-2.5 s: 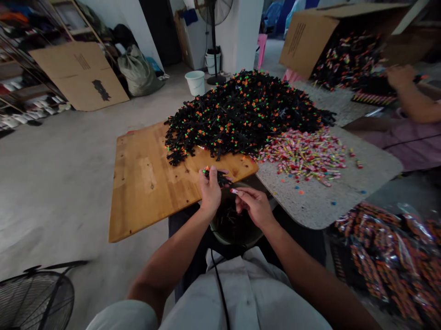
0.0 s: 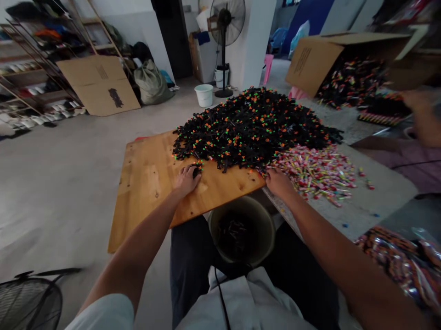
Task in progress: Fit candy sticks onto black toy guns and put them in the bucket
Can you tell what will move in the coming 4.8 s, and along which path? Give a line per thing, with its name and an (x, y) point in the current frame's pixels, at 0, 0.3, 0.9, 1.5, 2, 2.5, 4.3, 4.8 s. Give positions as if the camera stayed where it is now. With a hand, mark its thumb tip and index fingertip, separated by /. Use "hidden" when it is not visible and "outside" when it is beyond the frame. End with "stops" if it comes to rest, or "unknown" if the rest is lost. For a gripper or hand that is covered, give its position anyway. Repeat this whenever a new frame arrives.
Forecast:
black toy gun: (196, 171) (201, 173) (201, 183) (224, 190) (224, 190) (226, 191) hidden hidden
left hand: (199, 175)/(197, 167) (203, 177)/(202, 173) (204, 171)/(202, 178) (223, 175)/(222, 185) (220, 173)/(220, 183) (222, 176)/(222, 184) (205, 179)/(202, 175) (203, 174)/(202, 180)
right hand: (268, 177)/(266, 173) (277, 183)/(274, 180) (273, 178)/(273, 179) (241, 202)/(243, 202) (241, 205)/(240, 202) (242, 205)/(241, 202) (283, 178)/(285, 180) (264, 183)/(269, 187)

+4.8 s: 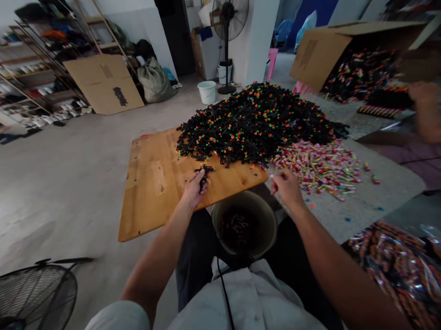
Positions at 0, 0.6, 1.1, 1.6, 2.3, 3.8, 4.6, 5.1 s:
black toy gun: (203, 179) (228, 181) (230, 183) (229, 182) (229, 187) hidden hidden hidden
candy stick with pink cap: (274, 177) (238, 195) (243, 194) (241, 201) (247, 200) hidden hidden hidden
black toy gun: hidden (205, 170) (205, 170) (205, 170) (205, 170) (209, 177) (226, 179) (225, 180)
candy stick with pink cap: hidden hidden hidden hidden hidden (281, 177) (238, 193) (237, 196)
left hand: (206, 169)/(206, 175) (226, 170)/(228, 168) (226, 171)/(228, 169) (225, 172)/(227, 171) (242, 197)/(241, 183) (212, 165)/(211, 169) (224, 164)/(225, 175) (221, 166)/(222, 176)
right hand: (267, 177)/(272, 181) (237, 196)/(237, 193) (241, 195)/(241, 191) (240, 203)/(235, 195) (248, 202)/(245, 199) (279, 178)/(282, 179) (240, 195)/(238, 193) (236, 197)/(237, 197)

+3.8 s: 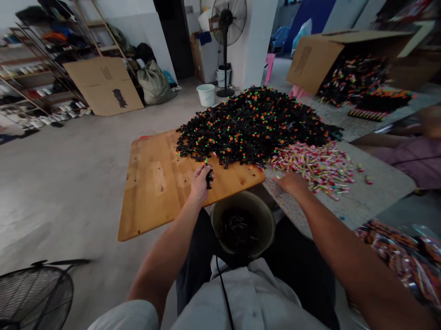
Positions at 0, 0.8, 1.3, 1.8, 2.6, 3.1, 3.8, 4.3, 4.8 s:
black toy gun: (209, 177) (225, 178) (224, 179) (235, 194) hidden hidden hidden hidden hidden
candy stick with pink cap: (278, 178) (236, 192) (235, 195) (246, 206) hidden hidden hidden hidden hidden
black toy gun: hidden hidden hidden hidden (224, 165) (228, 172) (229, 177) (229, 179) (231, 180)
candy stick with pink cap: hidden hidden hidden hidden (290, 180) (246, 189) (251, 190) stops
left hand: (211, 165)/(210, 169) (224, 164)/(224, 174) (220, 166)/(222, 176) (216, 173)/(226, 183) (229, 168)/(225, 167) (231, 176)/(231, 176) (240, 179)/(234, 179) (242, 182)/(237, 182) (243, 184)/(240, 184)
right hand: (276, 179)/(280, 179) (238, 194)/(237, 192) (235, 196)/(235, 196) (248, 206)/(247, 208) (285, 181)/(285, 182) (245, 189)/(247, 188) (247, 191)/(247, 187) stops

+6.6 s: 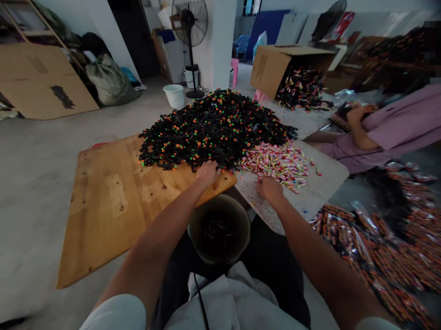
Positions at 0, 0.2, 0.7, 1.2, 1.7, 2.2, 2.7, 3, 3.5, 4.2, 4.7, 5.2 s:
black toy gun: (216, 167) (211, 172) (218, 180) (217, 182) (216, 182) (209, 186) (208, 194) hidden hidden hidden hidden hidden
candy stick with pink cap: hidden (256, 180) (226, 195) (228, 196) (229, 196) (228, 196) (227, 203) hidden hidden hidden hidden hidden
black toy gun: hidden hidden hidden hidden hidden hidden hidden hidden hidden (195, 187) (207, 184) (210, 185)
candy stick with pink cap: hidden hidden hidden hidden hidden hidden hidden hidden (261, 184) (228, 198) (215, 206) (218, 205)
left hand: (220, 171)/(219, 171) (218, 175)/(216, 177) (222, 181)/(223, 179) (224, 185)/(225, 183) (224, 187)/(226, 185) (222, 186)/(220, 192) (221, 196)/(223, 200) (208, 185)/(208, 181) (207, 173)/(207, 169) (197, 193)/(195, 186) (209, 183)/(211, 183) (211, 185)/(215, 182)
right hand: (260, 183)/(261, 184) (252, 181)/(252, 182) (224, 199)/(224, 197) (227, 198)/(226, 199) (229, 197)/(227, 198) (228, 198)/(225, 194) (232, 195)/(228, 200) (262, 181)/(263, 178) (260, 187)/(261, 185) (227, 198)/(229, 199) (214, 207)/(214, 205) unknown

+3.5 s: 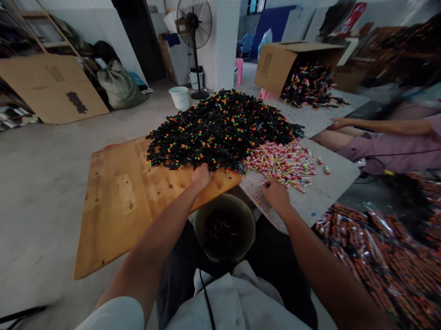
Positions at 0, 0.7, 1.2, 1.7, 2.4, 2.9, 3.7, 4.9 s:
black toy gun: hidden (200, 186) (211, 183) (214, 183) (212, 185) (210, 186) hidden hidden
candy stick with pink cap: (266, 183) (232, 196) (219, 204) (222, 203) (225, 202) (231, 201) hidden hidden
black toy gun: hidden hidden hidden hidden hidden hidden (202, 174) (207, 190)
left hand: (212, 173)/(211, 168) (202, 191)/(200, 185) (213, 182)/(215, 181) (215, 183)/(218, 181) (217, 185)/(218, 189) (216, 185)/(218, 188) (202, 181)/(203, 176) (206, 178)/(203, 181)
right hand: (264, 186)/(266, 184) (231, 196)/(233, 198) (218, 205)/(218, 203) unknown

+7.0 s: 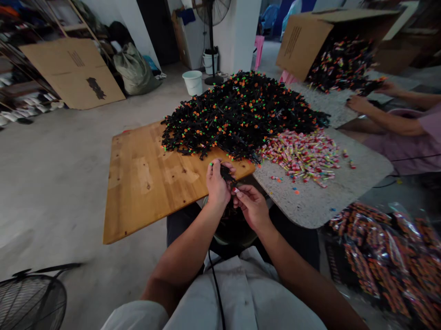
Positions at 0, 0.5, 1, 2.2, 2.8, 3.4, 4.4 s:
black toy gun: (226, 174) (226, 175) (226, 176) (226, 184) hidden hidden hidden
black toy gun: hidden hidden hidden hidden hidden (233, 155) (245, 178)
candy stick with pink cap: hidden hidden hidden hidden hidden (263, 169) (255, 181)
left hand: (217, 159)/(220, 162) (216, 159)/(220, 163) (216, 160)/(219, 164) (208, 167)/(217, 169) (247, 156)/(248, 153) (238, 158)/(236, 157) (251, 181)/(251, 183)
right hand: (237, 192)/(239, 190) (236, 192)/(238, 191) (234, 192)/(236, 192) (239, 192)/(240, 192) (275, 177)/(275, 178) (259, 171)/(257, 171) (255, 183)/(250, 180)

